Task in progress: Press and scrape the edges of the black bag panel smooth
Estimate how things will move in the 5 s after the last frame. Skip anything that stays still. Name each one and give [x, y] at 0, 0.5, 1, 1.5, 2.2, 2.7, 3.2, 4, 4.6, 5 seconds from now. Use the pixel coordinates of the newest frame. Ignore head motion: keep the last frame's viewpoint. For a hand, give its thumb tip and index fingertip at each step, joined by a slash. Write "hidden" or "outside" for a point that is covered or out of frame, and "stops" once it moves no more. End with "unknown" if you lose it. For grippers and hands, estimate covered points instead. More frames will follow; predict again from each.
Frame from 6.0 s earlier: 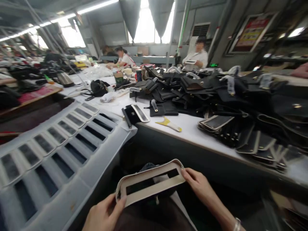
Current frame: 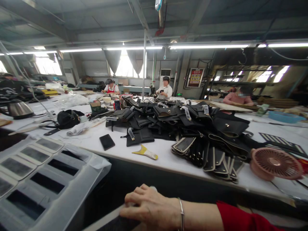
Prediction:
black panel with cream border: [113, 222] [114, 227] outside outside outside outside outside outside stops
right hand: outside/[124, 216] outside/[125, 226] outside outside outside outside outside outside outside outside

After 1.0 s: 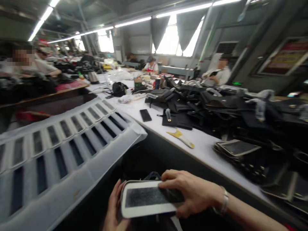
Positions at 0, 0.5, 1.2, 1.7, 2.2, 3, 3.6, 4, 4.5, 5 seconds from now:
black bag with cream rim: [152, 219] [145, 220] [146, 221] [143, 219] [139, 219] [139, 223] [140, 224] [137, 224] [135, 223] [134, 218]
black panel with cream border: [152, 198] [150, 194] [155, 193] [157, 193] [156, 191] [158, 193] [160, 192] stops
left hand: [130, 206]/[118, 183] [131, 211]/[120, 184] [131, 215]/[120, 183] [119, 200]/[118, 183] [120, 185]/[133, 186] [122, 187]/[133, 186] [120, 188]/[132, 184] [120, 188]/[129, 185] [119, 189]/[129, 184] [125, 194]/[125, 198]
right hand: [179, 222]/[159, 198] [174, 211]/[155, 187] [156, 203]/[143, 193] [140, 204]/[132, 188] [137, 205]/[132, 192] [137, 204]/[130, 200] [134, 201]/[131, 208] [128, 197]/[126, 208] [132, 201]/[128, 205] [132, 203]/[125, 202]

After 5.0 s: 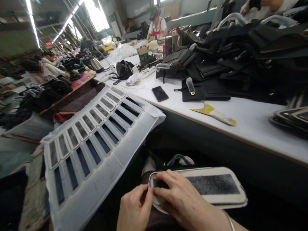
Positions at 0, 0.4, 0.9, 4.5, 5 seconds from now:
black bag with cream rim: [168, 219] [171, 222] [168, 222] [191, 170] [187, 170]
left hand: [152, 189]/[154, 190] [148, 191]/[148, 202] [148, 183]/[148, 197] [221, 211]/[234, 193] [220, 204]/[235, 191]

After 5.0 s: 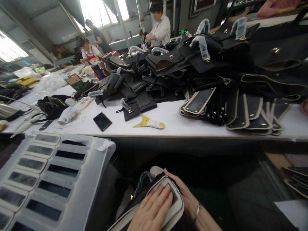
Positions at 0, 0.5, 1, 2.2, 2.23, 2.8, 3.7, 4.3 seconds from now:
black bag with cream rim: [137, 202] [137, 203] [137, 204] outside outside outside outside outside
black panel with cream border: [149, 210] [148, 212] [143, 217] [145, 222] [145, 222] [144, 222] [146, 221] [148, 218]
left hand: [167, 220]/[172, 197] [165, 216]/[173, 196] [175, 220]/[174, 194] [161, 180]/[170, 179] [161, 180]/[170, 179] [161, 180]/[169, 182] [160, 182]/[168, 182] [161, 184]/[167, 185]
right hand: [163, 170]/[159, 179] [162, 169]/[154, 177] [163, 170]/[158, 182] [168, 198]/[170, 187] [168, 196]/[170, 187] [168, 194]/[167, 188] [162, 187]/[176, 194] [158, 195]/[167, 194]

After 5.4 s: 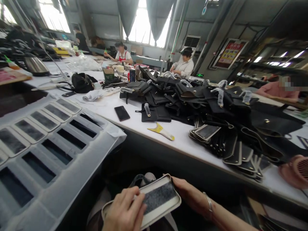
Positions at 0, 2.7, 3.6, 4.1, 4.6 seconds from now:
black bag with cream rim: [147, 221] [139, 188] [137, 193] [137, 191] [131, 195]
black panel with cream border: [143, 203] [144, 201] [145, 209] [148, 208] [143, 210]
left hand: [139, 202]/[143, 195] [165, 195]/[164, 180] [106, 191]/[112, 190] [125, 193]/[125, 185] [124, 189]/[125, 190]
right hand: [172, 178]/[160, 179] [141, 168]/[143, 170] [133, 175]/[137, 182] [126, 185]/[136, 195] [116, 198]/[112, 203]

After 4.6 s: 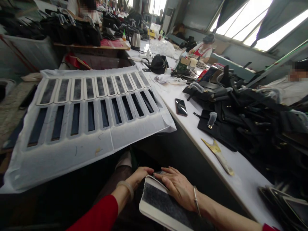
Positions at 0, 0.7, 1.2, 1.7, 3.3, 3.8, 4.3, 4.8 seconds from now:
black bag with cream rim: [164, 183] [163, 185] [164, 186] [172, 187] [190, 198] stops
black panel with cream border: [171, 207] [170, 206] [169, 207] [180, 211] [186, 208] [185, 209] [184, 209] [186, 216]
left hand: [154, 171]/[154, 172] [155, 170]/[155, 171] [155, 172]/[154, 174] [161, 167]/[156, 173] outside unknown
right hand: [161, 178]/[151, 176] [152, 177]/[143, 172] [152, 178]/[143, 171] [181, 194]/[169, 179] unknown

